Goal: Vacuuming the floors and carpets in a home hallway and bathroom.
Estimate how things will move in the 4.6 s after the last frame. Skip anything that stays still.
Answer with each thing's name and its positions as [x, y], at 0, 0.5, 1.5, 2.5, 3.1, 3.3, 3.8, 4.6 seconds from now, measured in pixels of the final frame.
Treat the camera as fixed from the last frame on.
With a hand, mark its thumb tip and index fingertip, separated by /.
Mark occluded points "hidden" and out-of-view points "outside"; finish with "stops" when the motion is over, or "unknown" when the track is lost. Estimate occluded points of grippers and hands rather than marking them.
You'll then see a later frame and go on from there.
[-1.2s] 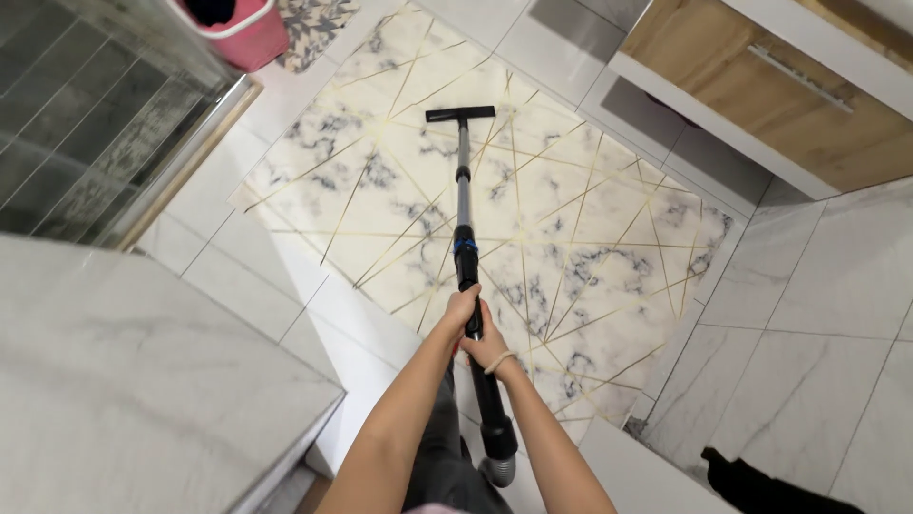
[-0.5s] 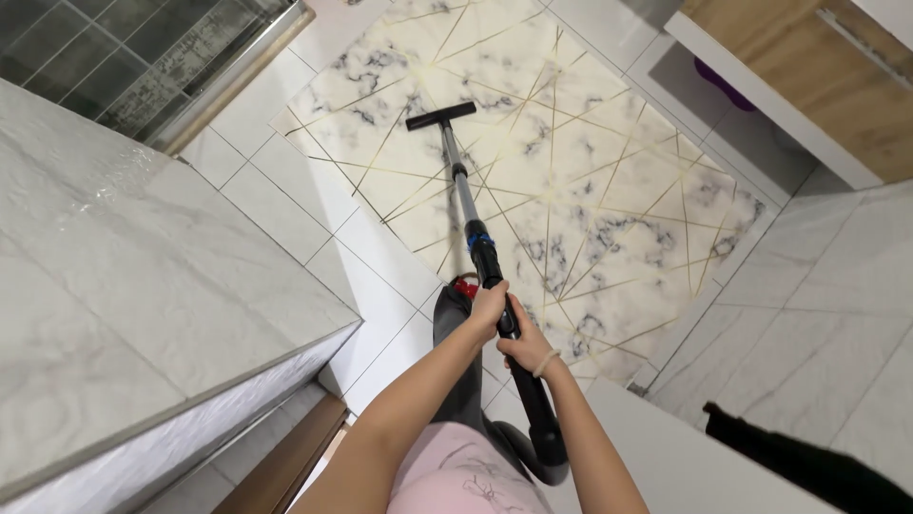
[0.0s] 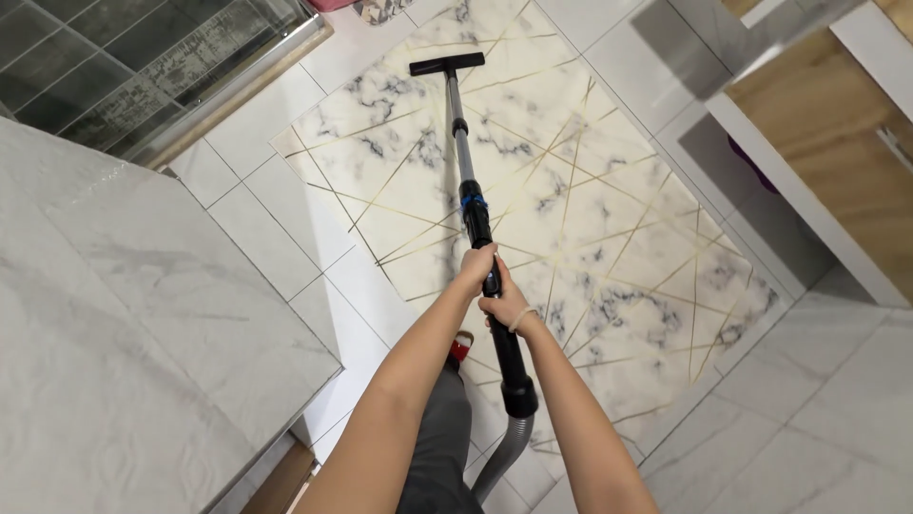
black and silver vacuum cleaner wand: [475, 208] [440, 258] [423, 335] [421, 267] [521, 437] [502, 342] [513, 324] outside
left hand: [495, 243]/[495, 257] [454, 290]/[457, 307] [452, 361]/[457, 372] [444, 302]/[446, 310] outside [520, 404]/[512, 407] [528, 378]/[523, 382] outside
right hand: [482, 304]/[499, 253] [445, 359]/[463, 303] [445, 447]/[455, 384] [431, 359]/[451, 315] outside [500, 458]/[525, 411] [507, 428]/[531, 386] outside

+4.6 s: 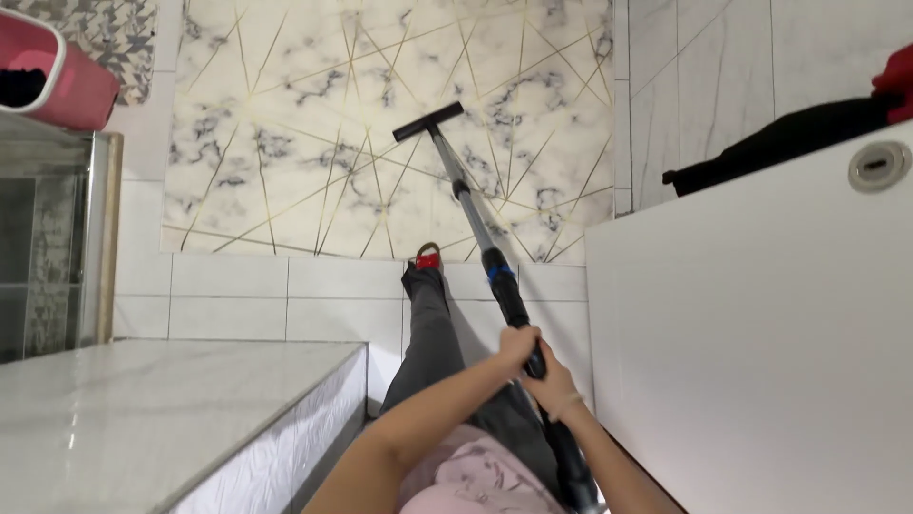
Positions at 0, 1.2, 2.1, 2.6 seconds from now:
black and silver vacuum cleaner wand: [499, 276] [555, 328] [456, 95] [298, 96]
left hand: [537, 329]/[535, 338] [578, 403]/[575, 411] [462, 147]/[461, 160] [341, 139]/[346, 148]
right hand: [524, 376]/[542, 334] [548, 450]/[577, 413] [426, 176]/[461, 145] [298, 188]/[320, 152]

